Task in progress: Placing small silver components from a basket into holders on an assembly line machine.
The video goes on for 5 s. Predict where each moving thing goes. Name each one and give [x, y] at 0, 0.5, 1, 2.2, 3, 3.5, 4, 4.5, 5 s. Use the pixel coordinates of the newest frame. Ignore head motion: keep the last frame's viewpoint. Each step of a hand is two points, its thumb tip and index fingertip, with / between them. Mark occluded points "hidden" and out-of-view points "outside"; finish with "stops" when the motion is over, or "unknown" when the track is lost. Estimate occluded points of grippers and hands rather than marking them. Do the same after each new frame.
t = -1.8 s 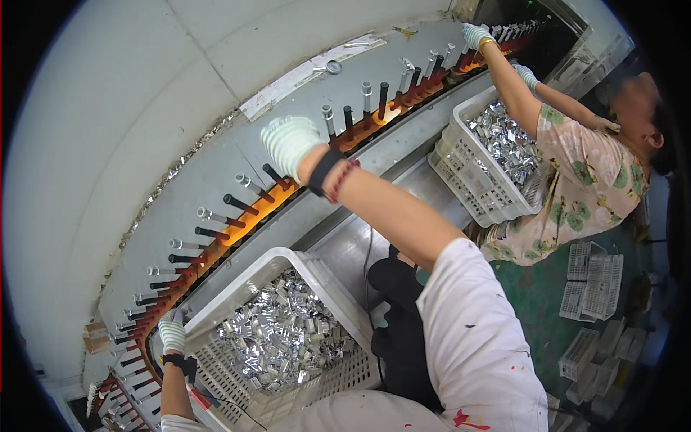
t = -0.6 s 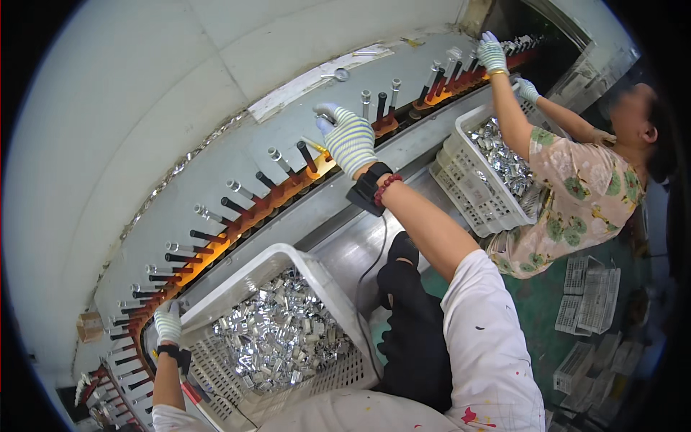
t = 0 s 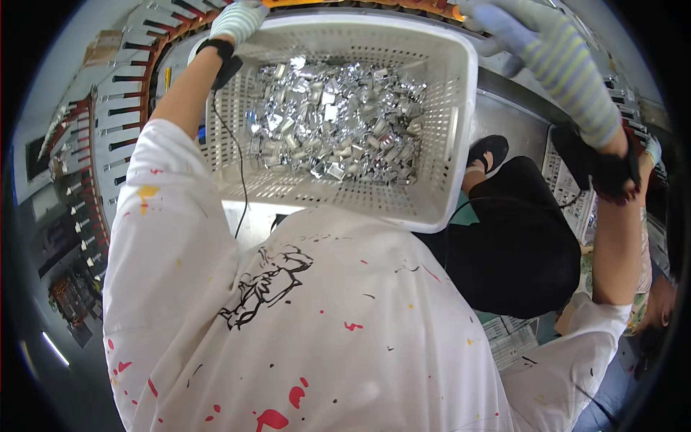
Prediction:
left hand: [268, 11]/[259, 14] [248, 10]/[246, 11] [238, 6]/[236, 7] outside outside unknown
right hand: [481, 11]/[471, 16] [468, 309]/[467, 291] [395, 132]/[394, 112] [397, 184]/[387, 170] [467, 145]/[463, 131] [387, 171]/[381, 161] [337, 178]/[331, 169] [422, 112]/[414, 95] [446, 132]/[434, 119]

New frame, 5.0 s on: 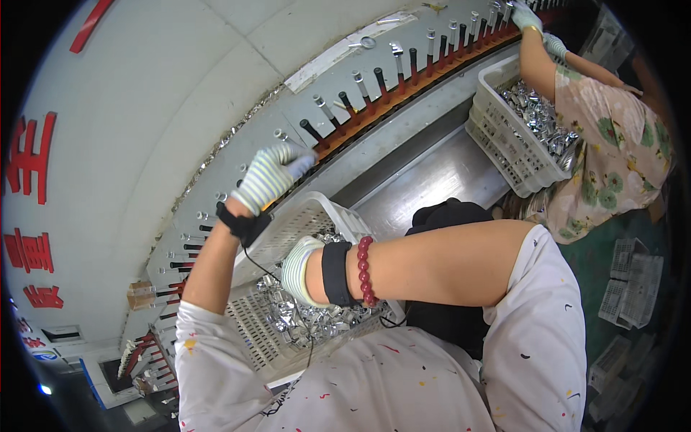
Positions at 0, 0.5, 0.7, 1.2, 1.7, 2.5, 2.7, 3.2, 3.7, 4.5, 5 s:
left hand: [309, 161]/[311, 157] [358, 64]/[350, 64] [351, 85]/[351, 82] [316, 233]/[320, 220] [357, 319]/[364, 300] [297, 302]/[297, 295] [252, 262]/[250, 253] [264, 236]/[262, 241] [259, 234]/[259, 239] [258, 235]/[258, 240] [260, 231]/[260, 233]
right hand: [311, 287]/[306, 283] [276, 263]/[278, 255] [289, 263]/[295, 259] [296, 274]/[294, 268] [319, 254]/[319, 244] [302, 216]/[298, 206] [287, 169]/[279, 154] [317, 112]/[327, 96] [277, 144]/[285, 138] [377, 51]/[387, 37] [348, 101]/[355, 94]

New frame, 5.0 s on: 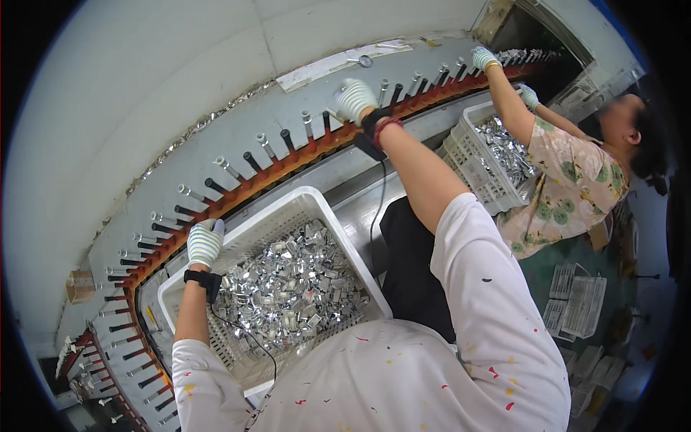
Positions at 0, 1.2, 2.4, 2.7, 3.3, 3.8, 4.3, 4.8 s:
left hand: [219, 222]/[217, 225] [218, 219]/[216, 223] [227, 227]/[222, 228] [231, 233]/[224, 234] [238, 230]/[233, 233] [237, 237]/[231, 235] [329, 119]/[306, 130] [369, 261]/[364, 243]
right hand: [333, 100]/[340, 95] [275, 351]/[265, 366] outside outside outside [351, 430]/[339, 423] [361, 346]/[335, 342] [386, 350]/[369, 349]

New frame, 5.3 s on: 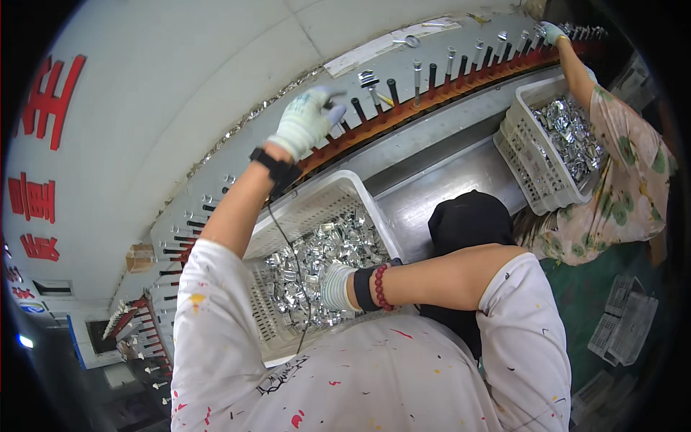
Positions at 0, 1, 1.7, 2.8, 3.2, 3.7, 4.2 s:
left hand: [343, 110]/[339, 97] [295, 179]/[299, 185] [280, 208]/[277, 214] [277, 203]/[277, 210] stops
right hand: [342, 302]/[334, 297] [362, 245]/[358, 243] [412, 50]/[426, 55] [403, 65]/[412, 60] [380, 80]/[384, 74] [349, 105]/[354, 96] [422, 67]/[424, 62]

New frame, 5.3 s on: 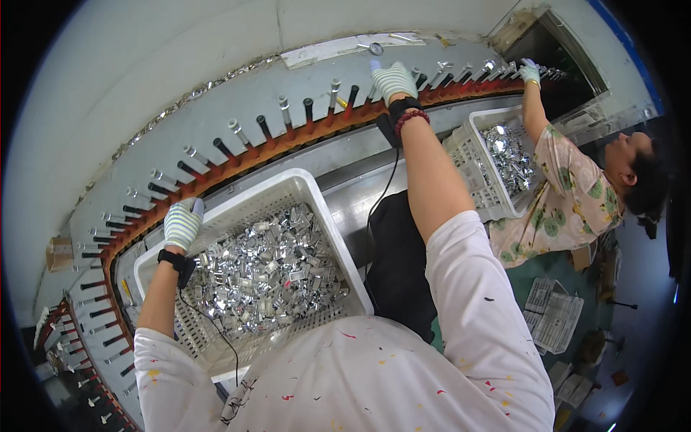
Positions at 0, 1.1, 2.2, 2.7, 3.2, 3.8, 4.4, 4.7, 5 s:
small silver component: hidden [452, 66] hidden [318, 78] [266, 199] hidden hidden hidden hidden
right hand: [374, 63]/[391, 63] [312, 83]/[319, 71] [323, 64]/[331, 57] [314, 83]/[320, 83] [249, 152]/[261, 135] [303, 99]/[305, 97] [366, 60]/[379, 55] [353, 77]/[359, 76] [318, 83]/[321, 81]

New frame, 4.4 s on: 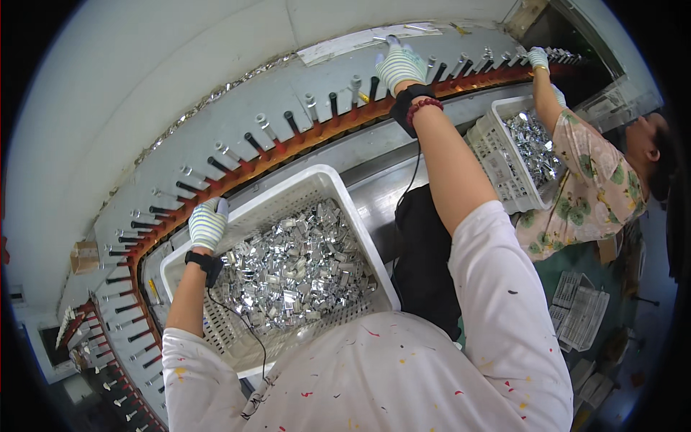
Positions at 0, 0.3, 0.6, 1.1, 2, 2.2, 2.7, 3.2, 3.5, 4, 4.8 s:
small silver component: hidden hidden hidden [454, 57] [454, 57] [454, 57] [454, 57] [343, 75] [290, 190] hidden hidden
right hand: [375, 53]/[387, 47] [363, 72]/[370, 70] [327, 82]/[331, 79] [368, 51]/[383, 43] [359, 65]/[366, 66] [336, 78]/[343, 77] [292, 101]/[309, 92] [345, 73]/[352, 70] [263, 167]/[281, 154] [408, 46]/[423, 38] [325, 76]/[333, 67]

